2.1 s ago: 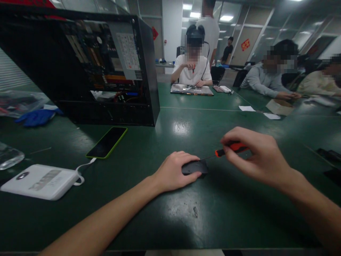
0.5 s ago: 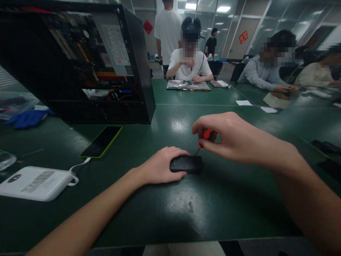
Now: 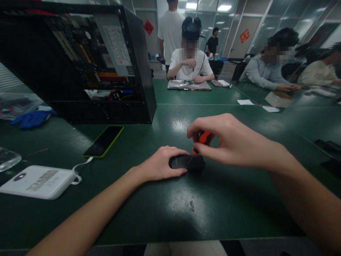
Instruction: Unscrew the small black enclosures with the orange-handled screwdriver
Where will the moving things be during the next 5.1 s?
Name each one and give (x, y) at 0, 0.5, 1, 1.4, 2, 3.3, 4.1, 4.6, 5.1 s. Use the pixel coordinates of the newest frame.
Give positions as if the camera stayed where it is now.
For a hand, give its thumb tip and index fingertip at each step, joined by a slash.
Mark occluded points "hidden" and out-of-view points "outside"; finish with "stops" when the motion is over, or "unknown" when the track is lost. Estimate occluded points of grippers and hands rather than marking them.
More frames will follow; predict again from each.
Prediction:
orange-handled screwdriver: (200, 144) (196, 149) (197, 147) (197, 148) (197, 149) (229, 155) (226, 155) (226, 158) (215, 155)
small black enclosure with green circuit board: (187, 164) (188, 164) (187, 163) (184, 162) (185, 163) (189, 164) (188, 166) (192, 180) (191, 186)
left hand: (186, 172)/(190, 156) (186, 171)/(190, 157) (186, 171)/(189, 157) (186, 171)/(188, 160) (190, 169)/(192, 158) (194, 171)/(196, 157) (191, 174)/(196, 161) (201, 196)/(203, 174) (198, 202)/(201, 181)
right hand: (198, 146)/(191, 142) (192, 148)/(183, 145) (192, 150)/(182, 145) (199, 154)/(188, 151) (195, 154)/(187, 149) (229, 159)/(219, 158) (226, 161)/(219, 162) (222, 169)/(220, 166) (213, 166)/(217, 164)

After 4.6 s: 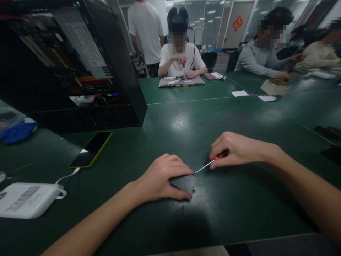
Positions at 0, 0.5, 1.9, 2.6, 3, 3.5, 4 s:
orange-handled screwdriver: (217, 157) (205, 155) (211, 167) (209, 172) (207, 177) (204, 175) (210, 178)
small black enclosure with green circuit board: (182, 184) (181, 190) (182, 187) (182, 187) (184, 179) (184, 174) (183, 173)
left hand: (192, 201)/(194, 177) (188, 208)/(192, 185) (190, 204)/(192, 180) (191, 205)/(193, 182) (195, 195)/(194, 173) (191, 186)/(191, 166) (187, 185)/(190, 166)
right hand: (212, 170)/(212, 166) (203, 168)/(208, 164) (210, 173)/(220, 168) (203, 180)/(212, 179) (210, 181)/(216, 181) (207, 179)/(203, 176) (215, 182)/(213, 182)

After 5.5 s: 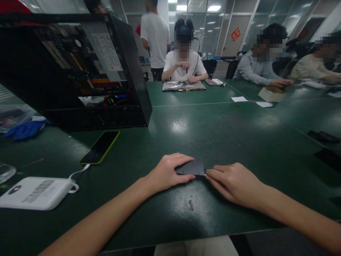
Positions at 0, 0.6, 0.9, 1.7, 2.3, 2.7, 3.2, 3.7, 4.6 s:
orange-handled screwdriver: (207, 176) (207, 174) (209, 172) (211, 170) (208, 171) (203, 170) (198, 169) (196, 173) (219, 149)
small black enclosure with green circuit board: (190, 168) (190, 168) (187, 168) (189, 159) (189, 160) (188, 160) (188, 160) (187, 161) (191, 165)
left hand: (194, 178)/(196, 161) (195, 179)/(196, 161) (191, 176)/(193, 161) (192, 168)/(190, 153) (190, 168)/(191, 154) (190, 168)/(191, 154) (191, 170)/(191, 153) (192, 171)/(190, 153) (194, 176)/(195, 159)
right hand: (209, 179)/(209, 181) (210, 177)/(209, 179) (212, 179)/(209, 176) (217, 177)/(210, 173) (213, 180)/(207, 175) (207, 177)/(201, 174) (203, 174)/(199, 172) (209, 184)/(193, 172) (221, 155)/(216, 151)

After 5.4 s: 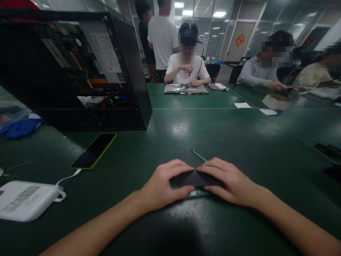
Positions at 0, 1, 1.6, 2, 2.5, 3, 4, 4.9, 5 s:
small black enclosure with green circuit board: (197, 186) (197, 188) (280, 161) (317, 150) (309, 146) (313, 152) stops
flat black enclosure cover: (193, 178) (184, 167) (185, 168) (185, 168) (185, 168) (177, 166) (175, 163) (312, 145) (312, 144)
left hand: (193, 188)/(195, 172) (176, 160)/(179, 157) (172, 159)/(174, 158) (174, 162)/(176, 161) (174, 162)/(176, 158) (172, 160)/(173, 158) (178, 163)/(181, 163) (179, 169)/(188, 168) (179, 168)/(188, 168)
right hand: (207, 188)/(197, 172) (201, 203)/(196, 177) unknown

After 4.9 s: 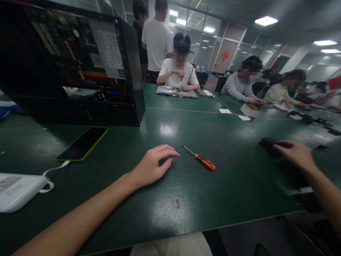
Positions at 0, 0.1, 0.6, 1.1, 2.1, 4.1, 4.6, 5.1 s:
orange-handled screwdriver: (200, 159) (200, 159) (200, 159) (200, 159) (200, 159) hidden hidden (234, 154)
left hand: (173, 159)/(181, 158) (173, 158)/(180, 158) (172, 159)/(179, 160) (171, 160)/(178, 160) (165, 154)/(170, 156) (182, 163)/(185, 154) (181, 164)/(184, 155) (181, 166)/(182, 155)
right hand: (276, 144)/(277, 145) (274, 145)/(275, 145) (270, 142)/(273, 141) (265, 145)/(270, 144) (285, 141)/(288, 139) unknown

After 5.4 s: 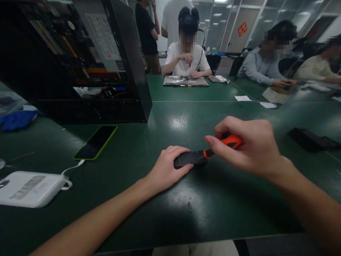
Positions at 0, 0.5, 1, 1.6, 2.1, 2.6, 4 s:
orange-handled screwdriver: (217, 148) (203, 141) hidden hidden hidden (202, 155) (211, 130)
small black enclosure: (190, 160) (190, 160) (185, 160) (181, 163) (182, 163) hidden (193, 162)
right hand: (207, 139)/(219, 142) (194, 140)/(198, 134) (195, 148)/(196, 153) (199, 156)/(190, 161) (198, 152)/(195, 159) (203, 158)/(193, 164) (210, 133)/(211, 137)

